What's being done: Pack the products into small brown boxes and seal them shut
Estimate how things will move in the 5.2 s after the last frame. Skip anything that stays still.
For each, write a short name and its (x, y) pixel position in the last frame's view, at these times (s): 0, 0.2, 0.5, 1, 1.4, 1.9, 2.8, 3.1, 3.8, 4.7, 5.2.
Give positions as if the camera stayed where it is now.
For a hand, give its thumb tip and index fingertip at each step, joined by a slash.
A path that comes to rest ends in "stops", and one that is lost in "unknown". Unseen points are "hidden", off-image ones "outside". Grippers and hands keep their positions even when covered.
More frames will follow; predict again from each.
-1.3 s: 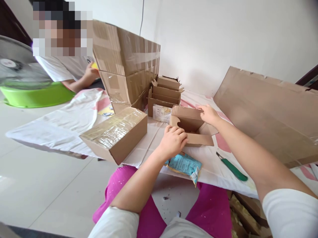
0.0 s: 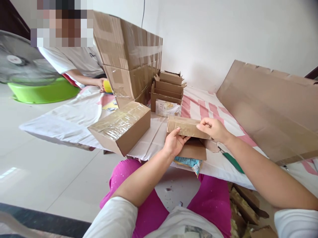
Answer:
left hand: (180, 128)/(183, 123) (180, 128)/(183, 123) (170, 124)/(182, 122) (170, 122)/(180, 120) (172, 123)/(181, 122) (174, 122)/(181, 122) (172, 121)/(180, 122) (172, 122)/(180, 122) (177, 126)/(180, 123) (180, 127)/(182, 125) (181, 129)/(183, 126)
right hand: (198, 126)/(201, 129) (192, 121)/(189, 121) (181, 123)/(181, 122) (183, 123)/(182, 121) (180, 123)/(180, 127) (185, 127)/(183, 117) (190, 133)/(189, 131) (188, 139)/(186, 137) (191, 127)/(189, 126) (190, 130)/(188, 133) (192, 130)/(191, 132)

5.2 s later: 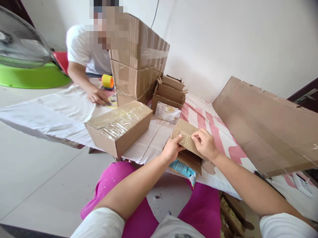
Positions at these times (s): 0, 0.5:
right hand: (193, 137)/(192, 139) (193, 127)/(191, 123)

